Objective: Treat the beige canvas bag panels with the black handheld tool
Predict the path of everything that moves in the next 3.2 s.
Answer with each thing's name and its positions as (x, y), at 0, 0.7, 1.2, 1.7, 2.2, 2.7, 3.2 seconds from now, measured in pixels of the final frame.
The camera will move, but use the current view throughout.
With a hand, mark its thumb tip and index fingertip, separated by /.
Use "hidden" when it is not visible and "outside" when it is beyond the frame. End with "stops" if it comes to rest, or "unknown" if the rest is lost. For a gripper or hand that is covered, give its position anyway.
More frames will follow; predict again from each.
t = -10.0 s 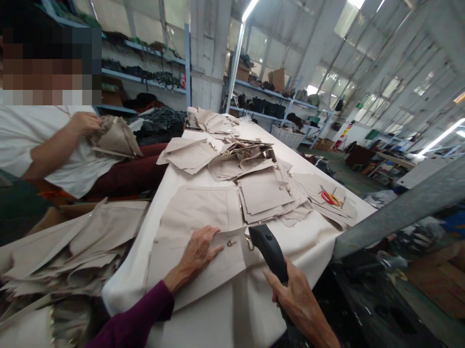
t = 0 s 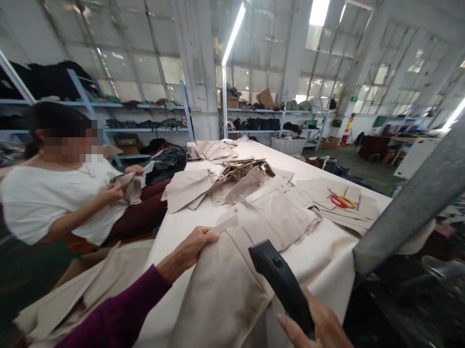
black handheld trimmer: hidden (266, 307) (293, 312) (325, 317) (319, 334) (276, 313) (227, 279)
beige canvas bag panel with zipper: (222, 290) outside outside (153, 292) (192, 263) (193, 259) (187, 262)
left hand: (222, 240)/(225, 242) outside/(216, 316) outside/(223, 334) (151, 214)/(151, 220) (217, 291)/(219, 294) (207, 265)/(207, 261) (202, 265)/(203, 264)

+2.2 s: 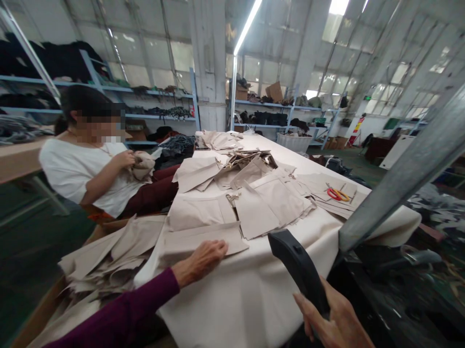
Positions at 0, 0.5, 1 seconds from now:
black handheld trimmer: (299, 269) (269, 260) (232, 239)
left hand: (223, 249)/(224, 252) (215, 231)/(215, 229) (211, 230)/(212, 230)
right hand: (297, 289)/(300, 296) (265, 278)/(270, 280) (232, 251)/(234, 254)

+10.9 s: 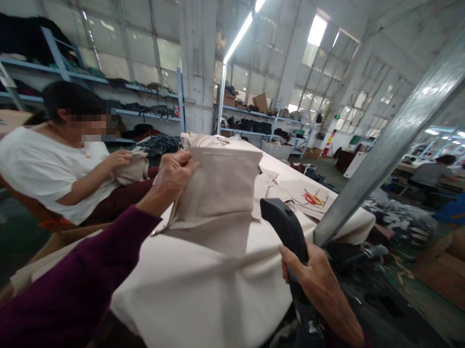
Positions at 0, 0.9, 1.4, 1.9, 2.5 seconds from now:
black handheld trimmer: (286, 232) (247, 263) (243, 258) (268, 247) (286, 292)
beige canvas bag panel with zipper: hidden (214, 219) (218, 218) (223, 216) (240, 228)
right hand: (280, 245)/(285, 258) (245, 278)/(249, 280) (242, 275)/(245, 271) (268, 263)/(272, 274) (283, 309)/(288, 317)

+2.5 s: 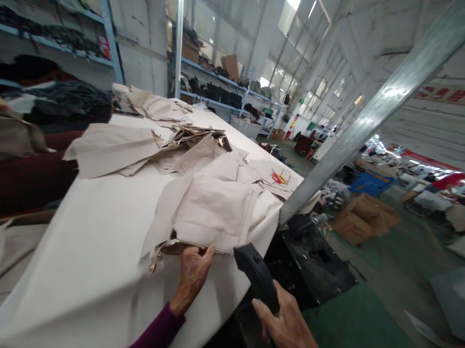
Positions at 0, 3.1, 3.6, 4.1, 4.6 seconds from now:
black handheld trimmer: (258, 276) hidden (184, 222) (228, 220) (236, 205)
beige canvas bag panel with zipper: (207, 215) (204, 234) (210, 234) (190, 233) (194, 237)
left hand: (216, 243)/(206, 262) (166, 237)/(170, 235) (169, 239)/(176, 226) (150, 224)/(147, 226) (160, 226)/(151, 236)

